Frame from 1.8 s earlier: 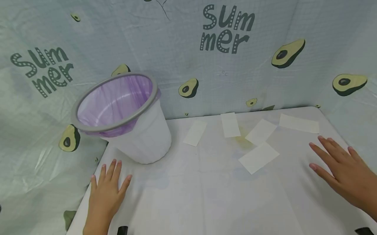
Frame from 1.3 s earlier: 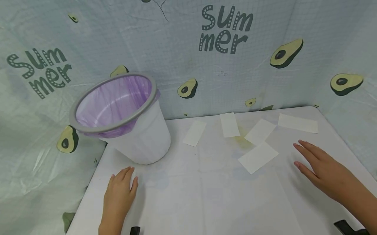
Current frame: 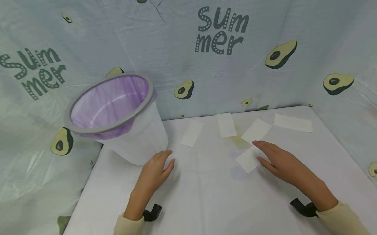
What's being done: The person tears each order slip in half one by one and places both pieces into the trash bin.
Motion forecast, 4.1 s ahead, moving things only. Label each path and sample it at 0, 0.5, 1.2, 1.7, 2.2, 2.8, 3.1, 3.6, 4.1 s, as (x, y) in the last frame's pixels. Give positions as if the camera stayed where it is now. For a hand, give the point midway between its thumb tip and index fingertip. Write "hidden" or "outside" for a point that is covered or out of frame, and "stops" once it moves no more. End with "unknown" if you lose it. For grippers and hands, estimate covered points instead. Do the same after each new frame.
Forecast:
left hand: (170, 157) (176, 150) (182, 145) (183, 141) (186, 139) (188, 137) stops
right hand: (254, 152) (250, 149) (238, 145) (223, 144) (207, 136) (196, 128) (197, 126) (198, 127) (194, 132)

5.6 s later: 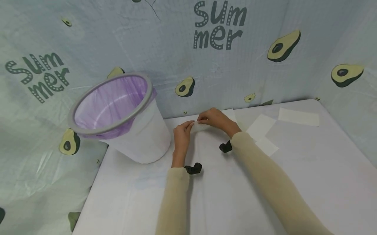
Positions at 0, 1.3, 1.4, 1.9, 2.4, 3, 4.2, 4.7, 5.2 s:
white paper order slip: (196, 127) (207, 134) (207, 135) (206, 138) (202, 140) (195, 144) (176, 150) (176, 147) (175, 142)
left hand: (192, 122) (202, 129) (202, 130) (202, 132) (197, 134) (189, 138) (168, 144) (168, 141) (167, 135)
right hand: (196, 123) (208, 130) (208, 130) (207, 133) (202, 134) (194, 139) (174, 144) (174, 140) (174, 135)

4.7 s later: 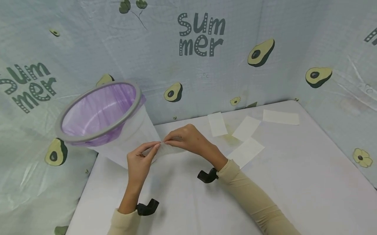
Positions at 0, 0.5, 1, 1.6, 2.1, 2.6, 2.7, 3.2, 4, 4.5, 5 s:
white paper order slip: (164, 149) (163, 144) (161, 141) (154, 134) (147, 130) (143, 125) (142, 123) (138, 118) (136, 114) (134, 107) (123, 102)
left hand: (157, 144) (155, 138) (154, 136) (148, 127) (140, 122) (136, 116) (135, 115) (131, 109) (128, 103) (120, 97) (108, 93)
right hand: (162, 143) (162, 138) (161, 135) (154, 129) (146, 124) (142, 117) (141, 116) (136, 109) (134, 103) (132, 94) (130, 93)

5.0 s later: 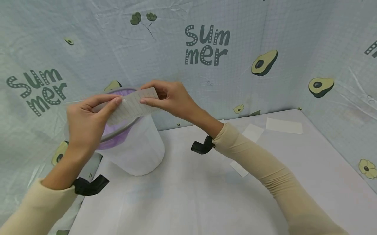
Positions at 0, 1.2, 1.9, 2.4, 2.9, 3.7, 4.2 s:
white paper order slip: (132, 106) (95, 102) (84, 95) (67, 96) (76, 99) hidden hidden
torn half of white order slip: hidden (148, 87) (124, 89) (124, 91) (106, 97) hidden hidden
left hand: (119, 98) (89, 86) (80, 78) (70, 81) (81, 85) (88, 87) (97, 94)
right hand: (138, 98) (145, 82) (120, 85) (118, 87) (100, 95) (99, 101) (116, 98)

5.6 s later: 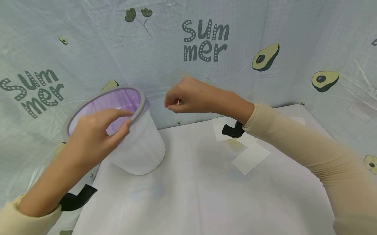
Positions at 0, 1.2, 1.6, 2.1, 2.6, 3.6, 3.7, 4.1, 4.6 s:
left hand: (128, 119) (165, 154) (174, 155) (178, 157) (182, 159) unknown
right hand: (168, 108) (194, 136) (208, 136) (231, 134) (248, 139) (255, 147) (255, 148) (256, 149) (253, 152)

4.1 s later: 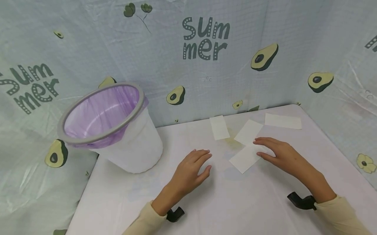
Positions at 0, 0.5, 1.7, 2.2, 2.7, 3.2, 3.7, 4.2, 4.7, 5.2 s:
left hand: (208, 161) (221, 162) (236, 168) (236, 166) (238, 162) (239, 159) (244, 162) (247, 164) (245, 162) (245, 157)
right hand: (254, 149) (251, 151) (253, 158) (254, 160) (253, 160) (252, 159) (252, 161) (254, 162) (253, 162) (253, 158)

